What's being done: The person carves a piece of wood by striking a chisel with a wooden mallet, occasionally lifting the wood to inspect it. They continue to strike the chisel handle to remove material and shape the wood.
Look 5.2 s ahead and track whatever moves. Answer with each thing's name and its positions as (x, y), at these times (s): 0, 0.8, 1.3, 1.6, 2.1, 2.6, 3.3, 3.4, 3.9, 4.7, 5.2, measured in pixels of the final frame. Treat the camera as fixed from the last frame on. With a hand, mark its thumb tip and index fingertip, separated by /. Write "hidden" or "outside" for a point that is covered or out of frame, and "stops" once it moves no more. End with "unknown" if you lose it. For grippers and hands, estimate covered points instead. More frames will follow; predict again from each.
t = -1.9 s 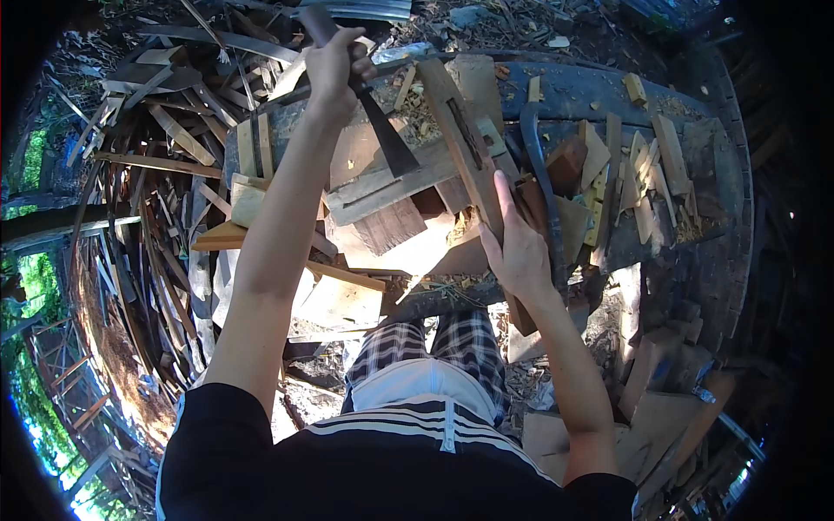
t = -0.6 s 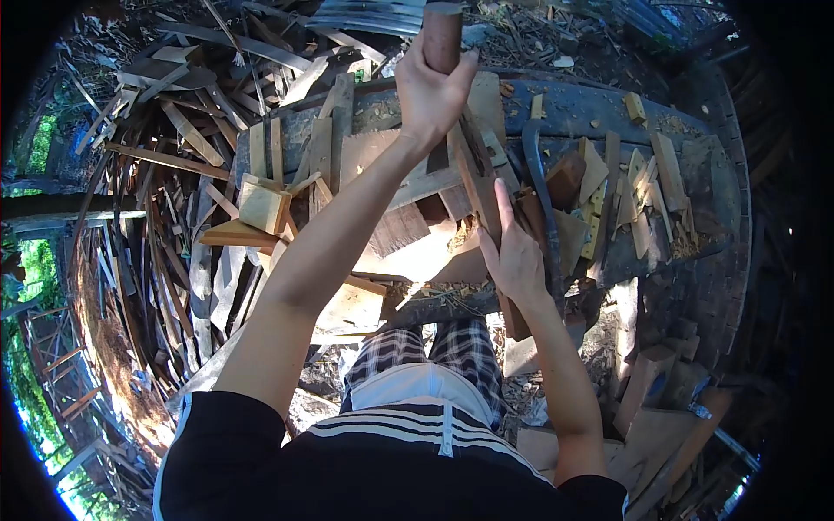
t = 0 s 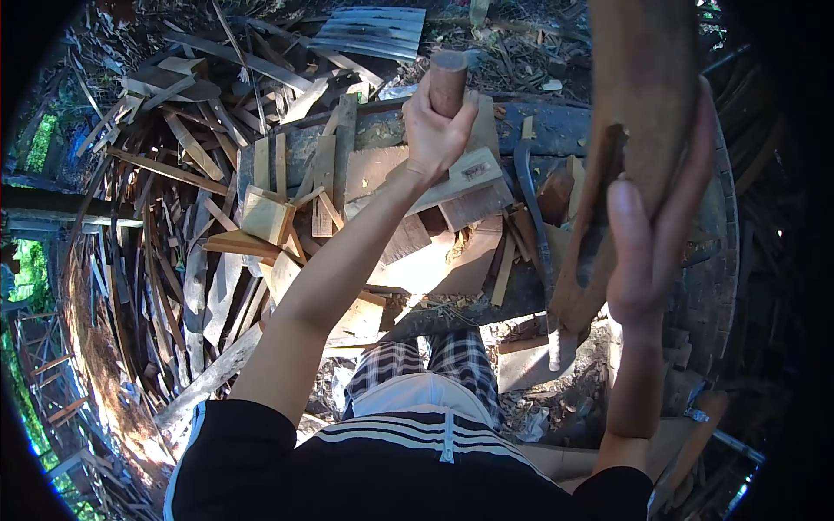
chisel with a round wooden handle: (442, 115) (448, 110) (418, 105) (444, 105) (403, 107) (417, 108) (444, 114) (452, 117) (463, 119) (441, 112) (420, 108)
long brown slotted wooden beam (mallet): (635, 150) (550, 146) (500, 210) (498, 207) (492, 212) (495, 212) (618, 135) (638, 136) (580, 166) (559, 172) (499, 202)
left hand: (477, 98)/(455, 79) (484, 103)/(464, 75) (438, 68)/(421, 69) (471, 73)/(456, 74) (414, 60)/(398, 67) (432, 64)/(422, 70) (478, 100)/(458, 83) (482, 105)/(463, 85) (499, 106)/(482, 82) (465, 87)/(450, 80) (435, 65)/(423, 68)
right hand: (630, 184)/(686, 81) (569, 222)/(579, 114) (498, 242)/(517, 195) (501, 241)/(518, 193) (493, 242)/(517, 195) (493, 243)/(516, 196) (625, 162)/(647, 76) (646, 167)/(673, 50) (613, 238)/(616, 124) (569, 201)/(588, 140) (499, 222)/(513, 181)

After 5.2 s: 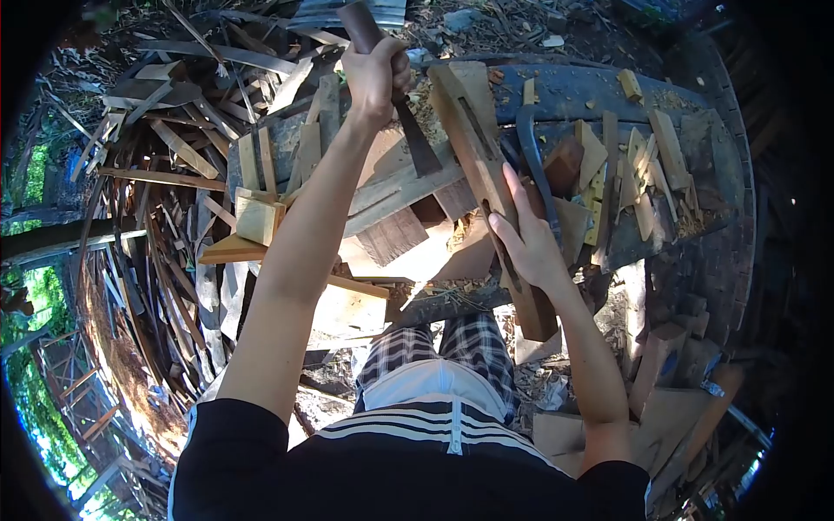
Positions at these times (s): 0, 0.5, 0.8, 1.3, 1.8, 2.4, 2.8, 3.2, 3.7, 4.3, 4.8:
chisel with a round wooden handle: (394, 94) (355, 93) (390, 95) (387, 98) (399, 94) (417, 86) (428, 103) (430, 108) (442, 111) (454, 113) (400, 96)
long brown slotted wooden beam (mallet): (496, 193) (492, 197) (494, 196) (492, 196) (493, 196) (494, 199) (519, 187) (556, 185) (695, 200) (619, 204) (526, 201)
left hand: (404, 41)/(390, 46) (335, 30)/(331, 48) (393, 37)/(377, 43) (395, 41)/(384, 48) (413, 38)/(396, 47) (447, 52)/(424, 54) (461, 86)/(437, 69) (479, 94)/(452, 65) (474, 97)/(459, 81) (490, 98)/(473, 78) (418, 48)/(400, 53)
right hand: (497, 217)/(512, 167) (491, 222)/(512, 167) (492, 222)/(511, 170) (491, 223)/(510, 171) (493, 224)/(510, 173) (490, 224)/(511, 170) (518, 199)/(535, 148) (573, 243)/(562, 118) (648, 238)/(700, 69) (602, 262)/(623, 115) (529, 224)/(540, 165)

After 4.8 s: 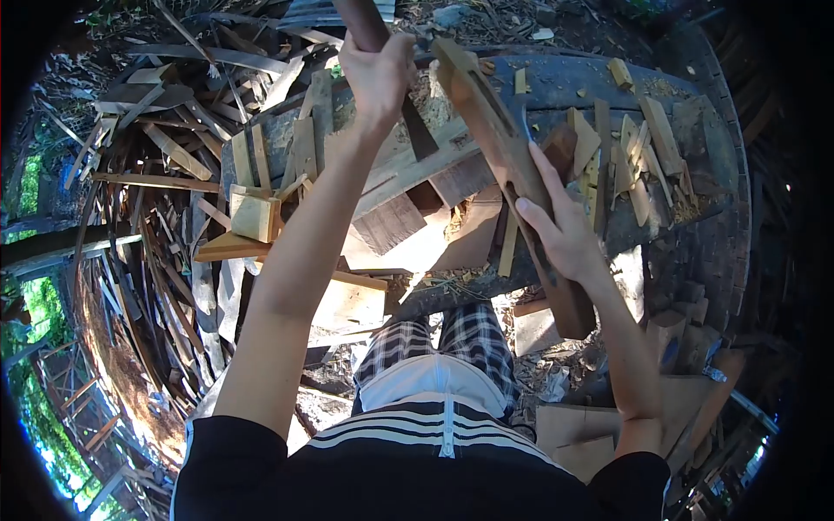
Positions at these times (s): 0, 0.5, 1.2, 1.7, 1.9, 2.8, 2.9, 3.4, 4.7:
chisel with a round wooden handle: (394, 81) (391, 95) (356, 182) (396, 263) (364, 201) (347, 202) (342, 204) (299, 115) (342, 119)
long brown slotted wooden beam (mallet): (523, 180) (498, 176) (507, 181) (454, 164) (487, 165) (522, 199) (511, 202) (487, 197) (499, 160)
grey curved wooden workpiece with mortise slots: (404, 171) (404, 171) (409, 167) (420, 194) (414, 196) (420, 173) (412, 175) (394, 195) (394, 195)
left hand: (410, 33)/(393, 39) (389, 44)/(387, 50) (390, 189)/(372, 172) (422, 281)/(423, 249) (388, 210)/(394, 176) (378, 220)/(355, 189) (380, 219)/(354, 188) (318, 37)/(313, 61) (369, 79)/(359, 98)
right hand: (527, 201)/(535, 144) (502, 208)/(519, 153) (500, 210)/(529, 164) (454, 182)/(458, 131) (490, 190)/(498, 138) (525, 225)/(544, 179) (515, 228)/(533, 181) (491, 231)/(509, 181) (500, 195)/(526, 110)

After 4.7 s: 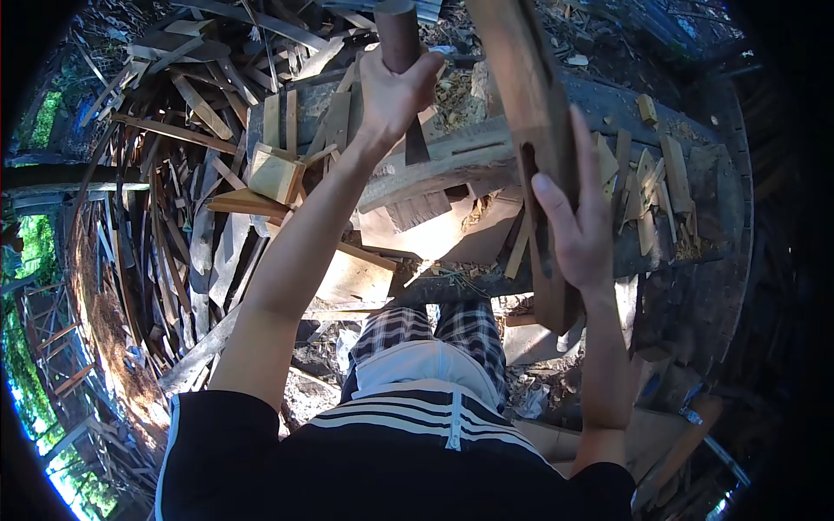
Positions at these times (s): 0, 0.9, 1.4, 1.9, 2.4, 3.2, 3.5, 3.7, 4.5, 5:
chisel with a round wooden handle: (407, 85) (405, 79) (403, 85) (391, 85) (364, 84) (390, 88) (391, 87) (393, 87) (418, 95) (419, 96)
long brown slotted wooden beam (mallet): (547, 146) (515, 101) (548, 94) (510, 185) (508, 189) (507, 189) (507, 189) (507, 189) (602, 128) (528, 140)
left hand: (439, 55)/(426, 70) (440, 55)/(428, 66) (429, 55)/(418, 61) (411, 45)/(402, 46) (366, 35)/(360, 52) (407, 49)/(399, 57) (412, 49)/(404, 55) (414, 49)/(405, 56) (457, 83)/(437, 87) (460, 83)/(447, 71)
right hand: (545, 176)/(576, 110) (517, 137)/(507, 36) (540, 128)/(555, 39) (504, 221)/(531, 172) (500, 220)/(531, 175) (498, 220)/(529, 175) (499, 220)/(529, 176) (499, 221)/(528, 176) (600, 184)/(639, 58) (557, 211)/(544, 83)

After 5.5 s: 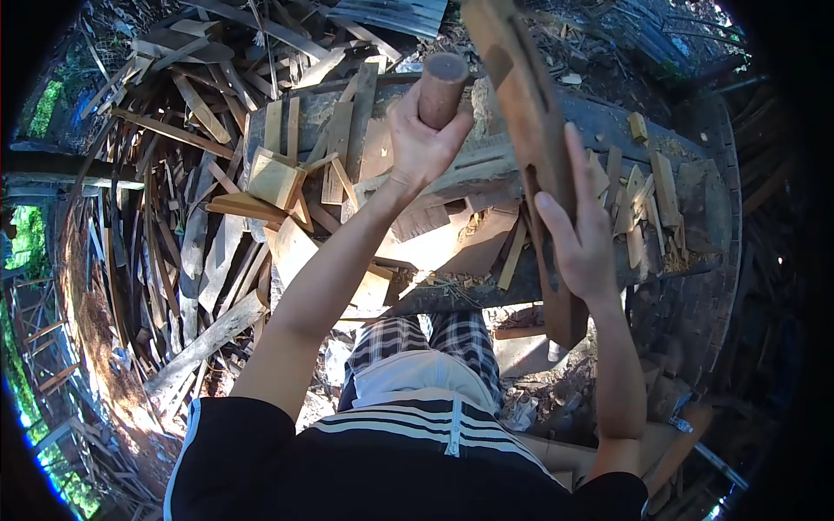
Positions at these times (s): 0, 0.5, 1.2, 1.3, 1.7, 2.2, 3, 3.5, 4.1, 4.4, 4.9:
chisel with a round wooden handle: (434, 115) (355, 122) (421, 99) (419, 98) (427, 97) (458, 100) (459, 114) (415, 96) (396, 86) (404, 91) (410, 92)
long brown slotted wooden beam (mallet): (547, 159) (513, 198) (511, 197) (511, 197) (512, 196) (645, 135) (563, 166) (515, 201) (505, 197) stops
left hand: (468, 109)/(452, 101) (342, 81)/(338, 89) (436, 58)/(430, 61) (435, 58)/(427, 61) (450, 60)/(441, 64) (493, 97)/(474, 95) (499, 111)/(485, 91) (434, 55)/(424, 64) (405, 31)/(392, 42) (416, 43)/(403, 57) (425, 45)/(412, 61)
right hand: (545, 196)/(573, 129) (508, 223)/(536, 180) (509, 227)/(531, 184) (508, 227)/(529, 183) (504, 225)/(531, 180) (632, 173)/(672, 86) (572, 226)/(577, 132) (513, 227)/(534, 181) (497, 229)/(524, 183) stops

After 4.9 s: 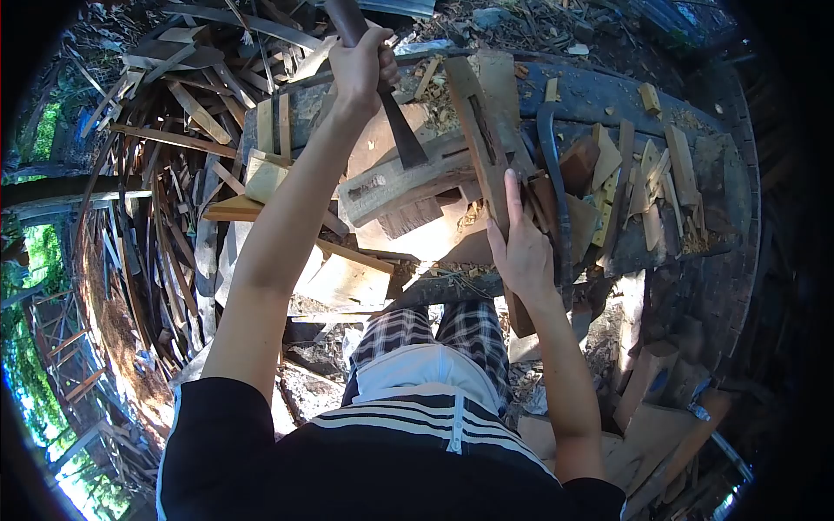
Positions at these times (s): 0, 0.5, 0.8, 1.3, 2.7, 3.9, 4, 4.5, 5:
chisel with a round wooden handle: (379, 83) (383, 85) (376, 84) (397, 79) (401, 82) (411, 87) (408, 91) (387, 85) (383, 89)
long brown slotted wooden beam (mallet): (496, 186) (494, 188) (495, 191) (496, 190) (502, 192) (540, 118) (555, 132) (503, 189) (505, 191)
left hand: (390, 30)/(376, 49) (402, 37)/(389, 48) (394, 39)/(383, 49) (415, 32)/(402, 47) (425, 45)/(414, 56) (444, 69)/(429, 68) (437, 70)/(422, 72) (395, 32)/(384, 46) (402, 40)/(389, 51)
right hand: (489, 223)/(516, 172) (489, 224)/(516, 172) (492, 224)/(514, 171) (488, 224)/(515, 173) (496, 222)/(523, 170) (544, 181)/(518, 47) (547, 181)/(559, 56) (495, 227)/(525, 176) (494, 225)/(526, 177)

